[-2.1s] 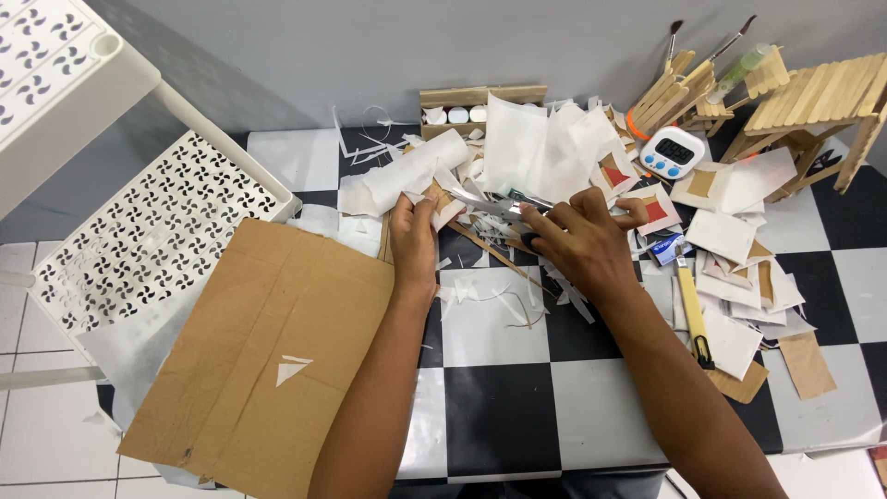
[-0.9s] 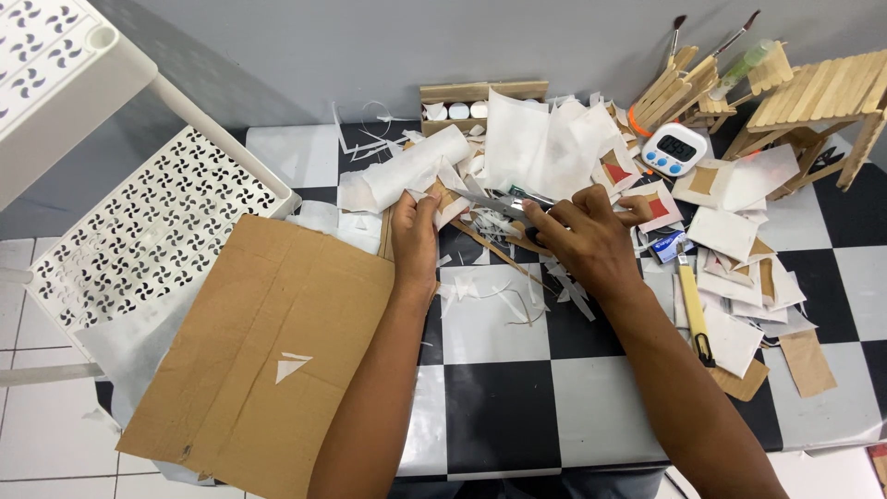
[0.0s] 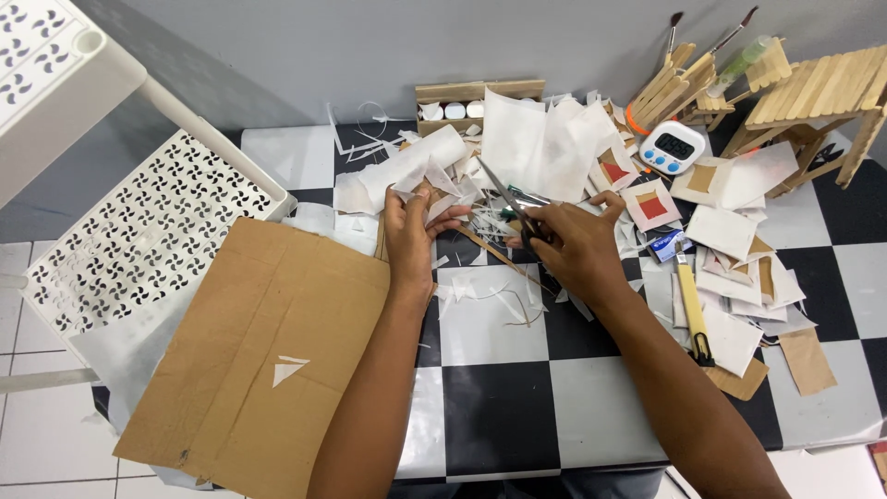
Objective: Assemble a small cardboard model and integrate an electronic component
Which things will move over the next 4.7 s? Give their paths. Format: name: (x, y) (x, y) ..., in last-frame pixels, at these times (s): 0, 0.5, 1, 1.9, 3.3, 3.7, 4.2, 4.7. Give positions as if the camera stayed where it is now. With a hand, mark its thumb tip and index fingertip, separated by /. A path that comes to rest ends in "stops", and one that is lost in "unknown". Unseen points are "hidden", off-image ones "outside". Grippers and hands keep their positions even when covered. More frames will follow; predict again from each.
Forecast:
black-handled scissors: (513, 205) (503, 228) (507, 248) (508, 254) stops
paper-wrapped cardboard square: (431, 193) (425, 191) (457, 195) (476, 200) (484, 201) stops
left hand: (426, 192)/(422, 180) (444, 189)/(424, 179) (469, 206)/(458, 191) (474, 214)/(471, 214) (479, 212)/(480, 213) stops
right hand: (532, 240)/(529, 213) (522, 257)/(516, 230) (522, 266)/(514, 243) (523, 270)/(515, 249) (515, 259)/(510, 248) (502, 255)/(506, 248) stops

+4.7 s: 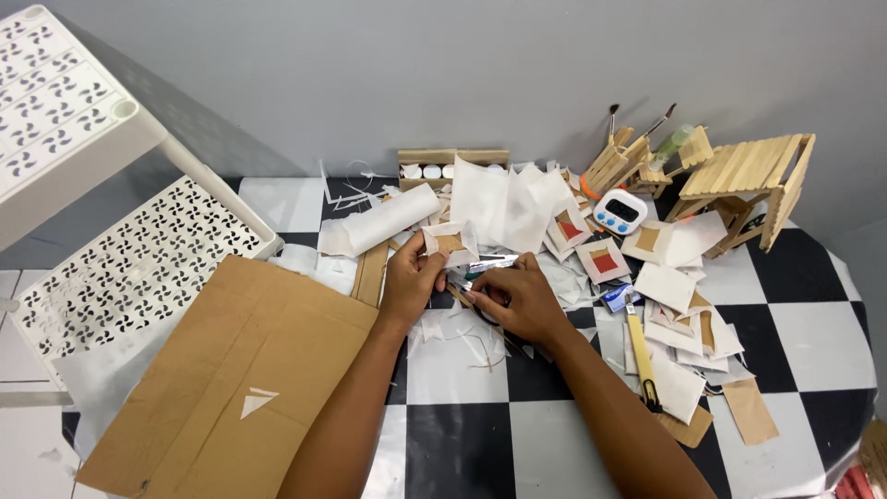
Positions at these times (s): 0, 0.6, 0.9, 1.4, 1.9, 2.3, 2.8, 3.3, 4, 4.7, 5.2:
paper-wrapped cardboard square: (450, 244) (450, 244) (449, 244) (449, 243) (451, 246) (452, 247) (457, 251) (461, 258) stops
left hand: (446, 254)/(445, 256) (447, 253)/(447, 256) (446, 253)/(446, 253) (445, 253)/(444, 255) (448, 256)/(448, 257) (448, 257)/(451, 253) (450, 262)/(451, 266) (454, 268)/(451, 277) stops
right hand: (469, 297)/(474, 292) (466, 297)/(473, 293) (467, 296)/(473, 292) (466, 295)/(473, 292) (470, 291)/(474, 289) (472, 291)/(474, 290) (490, 268)/(488, 264) (490, 267)/(493, 266) (487, 268)/(491, 266) (488, 268)/(490, 265) (487, 277)/(482, 271)

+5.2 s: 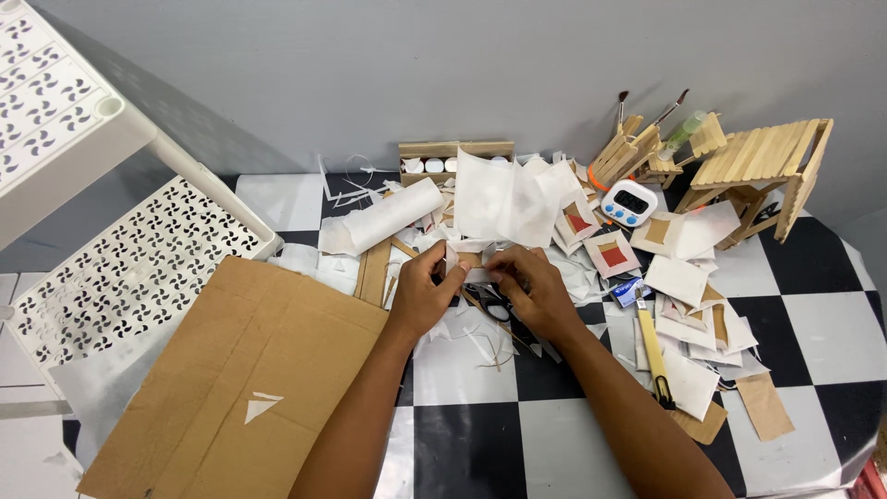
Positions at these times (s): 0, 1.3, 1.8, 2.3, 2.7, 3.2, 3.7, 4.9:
right hand: (492, 274)/(487, 269) (497, 262)/(489, 252) (493, 265)/(489, 256) (494, 265)/(488, 256) (494, 266)/(490, 257) (493, 266)/(490, 257) (494, 262)/(490, 254) (509, 253)/(497, 246)

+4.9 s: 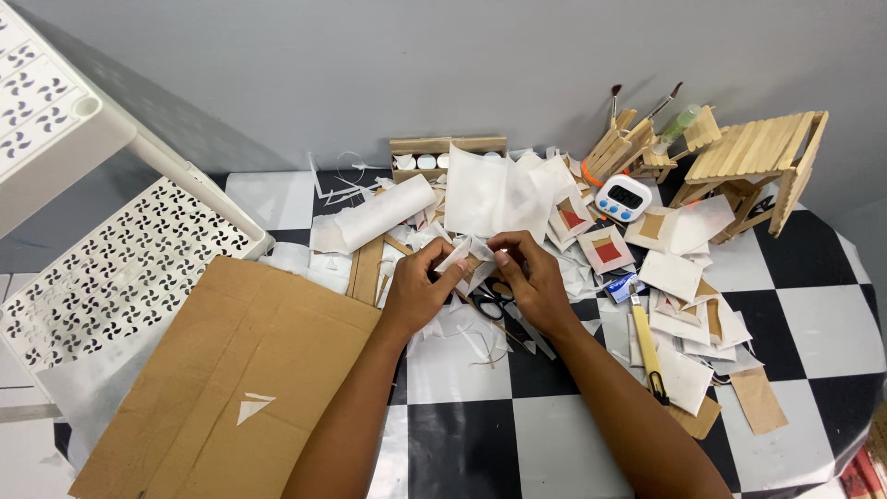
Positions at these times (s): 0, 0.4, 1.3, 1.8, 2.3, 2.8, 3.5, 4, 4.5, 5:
paper-wrapped cardboard square: (467, 262) (466, 262) (466, 262) (466, 261) (469, 260) (465, 259) (456, 250) (440, 239) (434, 237) (458, 267)
left hand: (462, 266)/(460, 270) (462, 266)/(460, 271) (462, 266)/(460, 270) (464, 262)/(463, 266) (463, 265)/(464, 264) (462, 264)/(463, 264) (441, 248)/(447, 243) (438, 245)/(427, 239) (434, 244)/(425, 223) (447, 259)/(462, 268)
right hand: (501, 251)/(489, 244) (497, 251)/(487, 243) (496, 252)/(487, 244) (491, 256)/(487, 245) (508, 247)/(487, 244) (494, 257)/(486, 242) (491, 259)/(491, 251) (494, 265)/(498, 245) (488, 260)/(481, 239) (477, 277)/(478, 267)

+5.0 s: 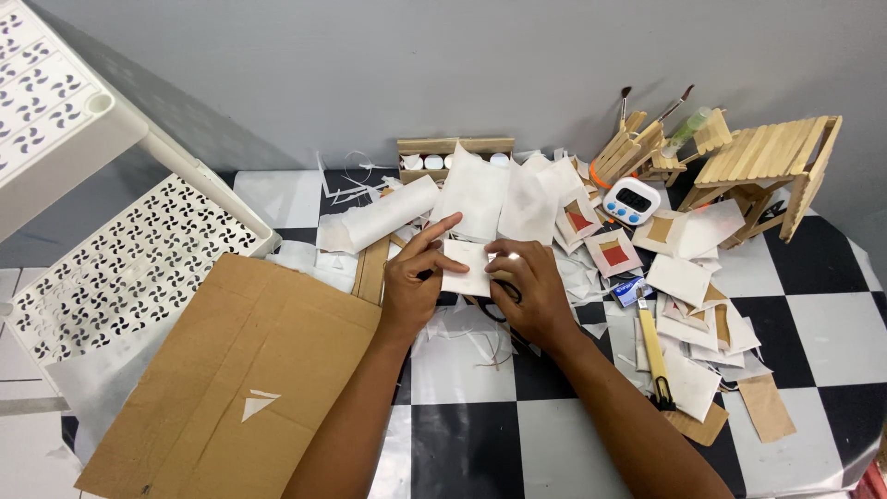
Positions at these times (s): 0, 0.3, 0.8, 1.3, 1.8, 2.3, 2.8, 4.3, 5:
paper-wrapped cardboard square: (466, 268) (523, 235) (569, 264) (569, 264) (569, 264) (569, 264) (569, 264) (569, 264) hidden
plain brown cardboard square: hidden (506, 278) (506, 278) (506, 278) (500, 268) (508, 273) (495, 263) (480, 260) (512, 242)
white paper sheet: (473, 191) (473, 191) (473, 191) (473, 191) (473, 191) (473, 191) (448, 207) (468, 241) (487, 210)
shiny metal stapler: (491, 256) (491, 256) (491, 256) (491, 256) (475, 266) (466, 275) stops
left hand: (454, 260)/(470, 269) (432, 253)/(445, 234) (436, 250)/(450, 234) (439, 247)/(451, 235) (435, 247)/(447, 233) (424, 241)/(414, 237) (427, 230)/(421, 235) (437, 251)/(424, 231) (387, 242)/(387, 214)
right hand: (484, 278)/(486, 268) (538, 245)/(549, 233) (572, 223)/(601, 218) (500, 284)/(517, 249) (499, 289)/(513, 256) (516, 277)/(506, 251) (503, 265)/(508, 240) (490, 268)/(496, 256) (526, 245)/(533, 240)

